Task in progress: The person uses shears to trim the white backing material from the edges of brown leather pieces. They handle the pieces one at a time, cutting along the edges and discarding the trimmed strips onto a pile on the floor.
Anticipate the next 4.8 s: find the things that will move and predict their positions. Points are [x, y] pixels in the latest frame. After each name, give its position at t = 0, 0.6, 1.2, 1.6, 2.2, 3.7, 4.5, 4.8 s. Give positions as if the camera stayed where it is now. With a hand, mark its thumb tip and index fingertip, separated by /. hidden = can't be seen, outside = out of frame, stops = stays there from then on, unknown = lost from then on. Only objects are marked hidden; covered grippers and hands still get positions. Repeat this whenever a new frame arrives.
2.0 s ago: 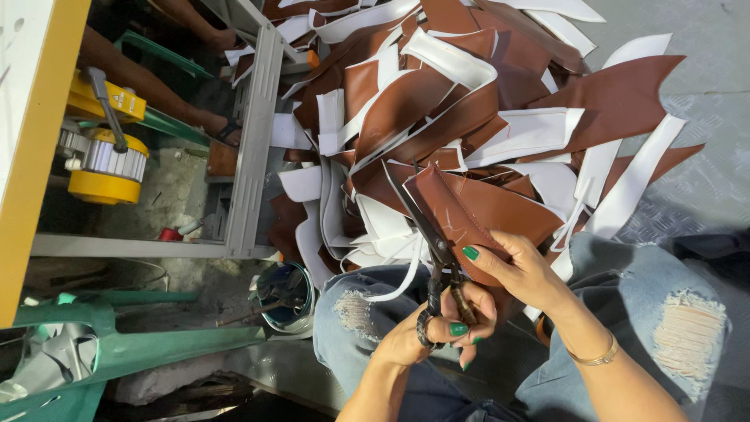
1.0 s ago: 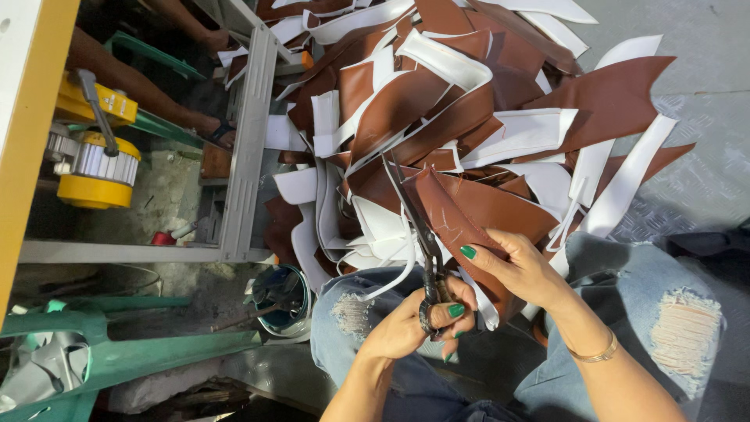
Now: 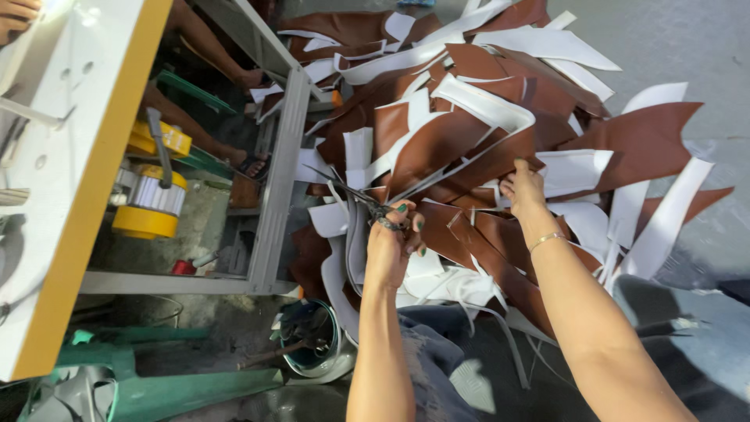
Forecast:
black metal shears: [370, 205] [399, 209] [454, 215] [490, 302] [515, 347] [512, 358] [520, 355] [525, 355]
long white-edged brown leather piece: [480, 166] [560, 119] [550, 196] [576, 194] [574, 233] [561, 235] [560, 247] [562, 252]
left hand: [401, 208]/[413, 207] [430, 208]/[441, 211] [494, 214]/[497, 217] [493, 394]/[534, 374] outside outside outside outside
right hand: [516, 156]/[513, 165] [654, 79]/[643, 63] [543, 209]/[544, 199] [581, 199]/[582, 170] [574, 241]/[555, 207] [599, 175]/[594, 165] [586, 192]/[586, 181] [582, 195]/[582, 183]

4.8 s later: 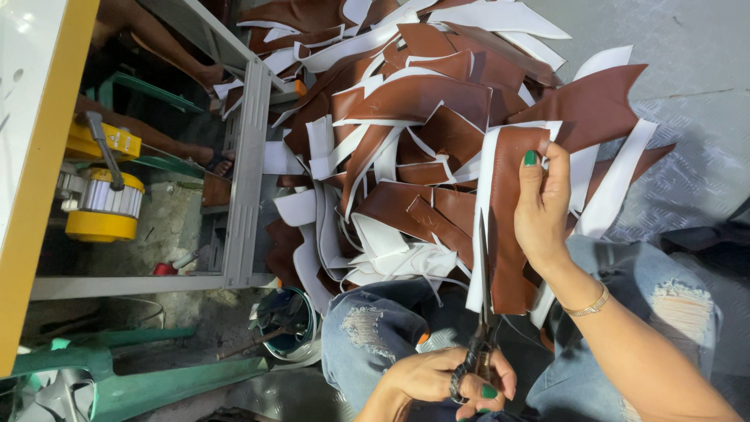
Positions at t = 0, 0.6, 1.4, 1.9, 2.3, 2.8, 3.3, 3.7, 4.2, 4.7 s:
black metal shears: [485, 319] [482, 310] [478, 293] [477, 294] [475, 329] [483, 322] [486, 329] [485, 324] [487, 305] [490, 309]
long white-edged brown leather piece: [507, 217] [496, 226] [494, 232] [496, 233] [514, 223] [512, 232] [516, 236] [514, 234] [508, 241] [511, 242]
left hand: [485, 396]/[501, 393] [476, 385]/[503, 382] [482, 358]/[496, 362] [479, 363]/[494, 362] [471, 393]/[491, 387] [483, 395]/[494, 395] [486, 400]/[497, 399] [487, 395]/[489, 401] [483, 379]/[504, 367] [491, 379]/[505, 380]
right hand: [527, 160]/[528, 149] [511, 169]/[506, 156] [504, 174]/[502, 160] [508, 170]/[489, 163] [530, 139]/[516, 140] [533, 143]/[518, 145] [532, 143]/[517, 151] [533, 143]/[520, 156] [520, 160]/[514, 161] [523, 166]/[515, 157]

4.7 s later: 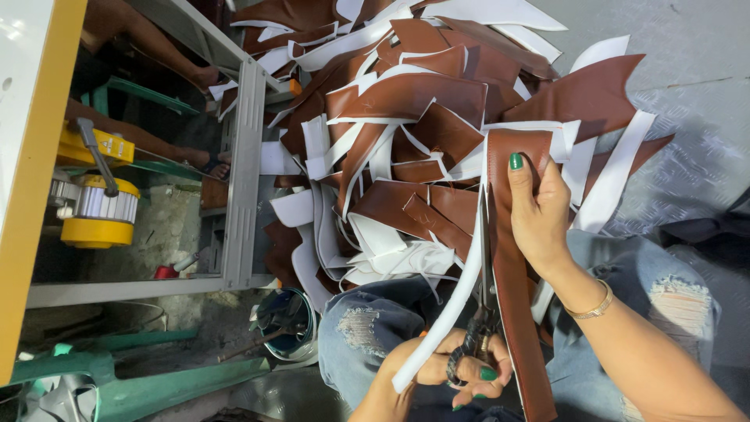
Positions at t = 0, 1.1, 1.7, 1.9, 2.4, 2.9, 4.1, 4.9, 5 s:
black metal shears: [485, 307] [484, 309] [482, 300] [482, 300] [488, 301] [485, 295] [467, 287] stops
long white-edged brown leather piece: [505, 240] [512, 196] [487, 213] [490, 213] [495, 219] [490, 219] [498, 205] [498, 198] [499, 198]
left hand: [486, 378]/[501, 379] [485, 380]/[500, 371] [490, 364]/[503, 358] [488, 365]/[505, 353] [493, 374]/[508, 372] [490, 371]/[505, 371] [462, 348]/[465, 335] [464, 340]/[446, 330] [465, 343]/[452, 332]
right hand: [517, 163]/[509, 154] [538, 138]/[527, 123] [501, 161]/[526, 120] [510, 163]/[538, 124] [515, 166]/[530, 133] [504, 176]/[514, 144] [515, 149]/[509, 159] [533, 157]/[524, 164] [535, 157]/[526, 164]

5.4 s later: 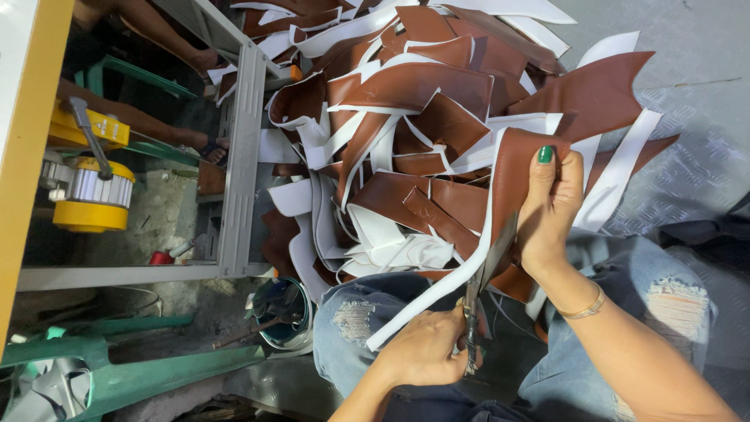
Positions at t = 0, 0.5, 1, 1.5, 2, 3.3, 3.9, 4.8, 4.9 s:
black metal shears: [473, 288] [472, 283] [482, 297] [488, 295] [471, 300] [479, 308] [470, 289] [466, 291] [470, 305]
long white-edged brown leather piece: [507, 197] [507, 200] [497, 206] [497, 208] [500, 215] [505, 203] [489, 198] [490, 207] [501, 212]
left hand: [470, 356]/[465, 333] [472, 343]/[477, 331] [492, 372]/[507, 365] [494, 375]/[511, 369] [474, 373]/[489, 366] [480, 384]/[489, 390] [460, 374]/[487, 367] [467, 370]/[483, 364] [470, 371]/[481, 365]
right hand: [544, 154]/[537, 166] [544, 159]/[538, 170] [526, 168]/[519, 178] [524, 168]/[517, 182] [530, 141]/[490, 156] [530, 152]/[536, 122] [512, 162]/[519, 130] [524, 161]/[507, 146] [547, 143]/[492, 155]

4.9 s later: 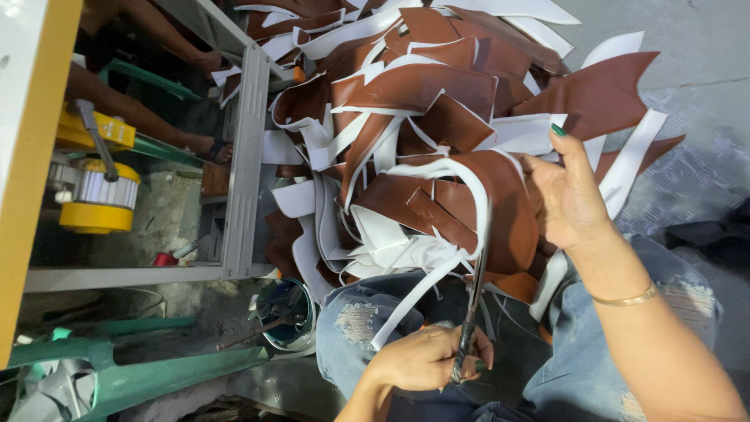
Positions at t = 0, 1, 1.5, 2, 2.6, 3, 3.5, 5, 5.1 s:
black metal shears: [473, 305] [485, 306] [481, 291] [466, 270] [472, 287] [478, 300] [487, 306] [475, 284] [474, 284]
long white-edged brown leather piece: [504, 211] [505, 195] [492, 200] [483, 200] [501, 174] [503, 160] [506, 172] [479, 167] [477, 164]
left hand: [474, 371]/[484, 365] [492, 375]/[499, 377] [487, 375]/[497, 370] [479, 353]/[493, 343] [473, 345]/[475, 331] [480, 363]/[492, 350] [486, 388]/[502, 384] [481, 361]/[498, 362] [482, 367]/[493, 366]
right hand: [550, 142]/[495, 155] [521, 162]/[519, 161] [505, 177]/[504, 167] [489, 190]/[495, 181] [524, 155]/[505, 157] [518, 164]/[516, 156] [524, 164]/[513, 164] [498, 183]/[493, 178] [497, 184]/[491, 179]

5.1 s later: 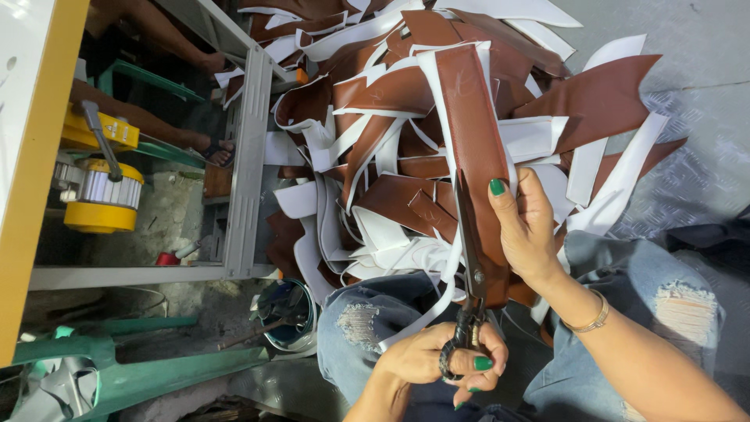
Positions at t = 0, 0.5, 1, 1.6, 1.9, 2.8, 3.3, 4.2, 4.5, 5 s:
long white-edged brown leather piece: [477, 168] [465, 174] [468, 180] [488, 203] [490, 202] [473, 210] [481, 216] [488, 228] [488, 231] [482, 237]
left hand: [482, 371]/[492, 370] [465, 364]/[494, 360] [478, 369]/[494, 364] [484, 378]/[504, 366] [485, 376]/[501, 366] [484, 359]/[501, 351] [476, 356]/[495, 357] [487, 364]/[504, 359] [494, 365]/[501, 364] [471, 362]/[500, 357]
right hand: [496, 187]/[491, 183] [487, 200]/[480, 192] [495, 198]/[473, 182] [495, 184]/[481, 170] [493, 184]/[483, 177] [479, 202]/[465, 189] [495, 188]/[471, 180] [492, 192]/[483, 186] [494, 193]/[483, 196] [479, 205]/[466, 206]

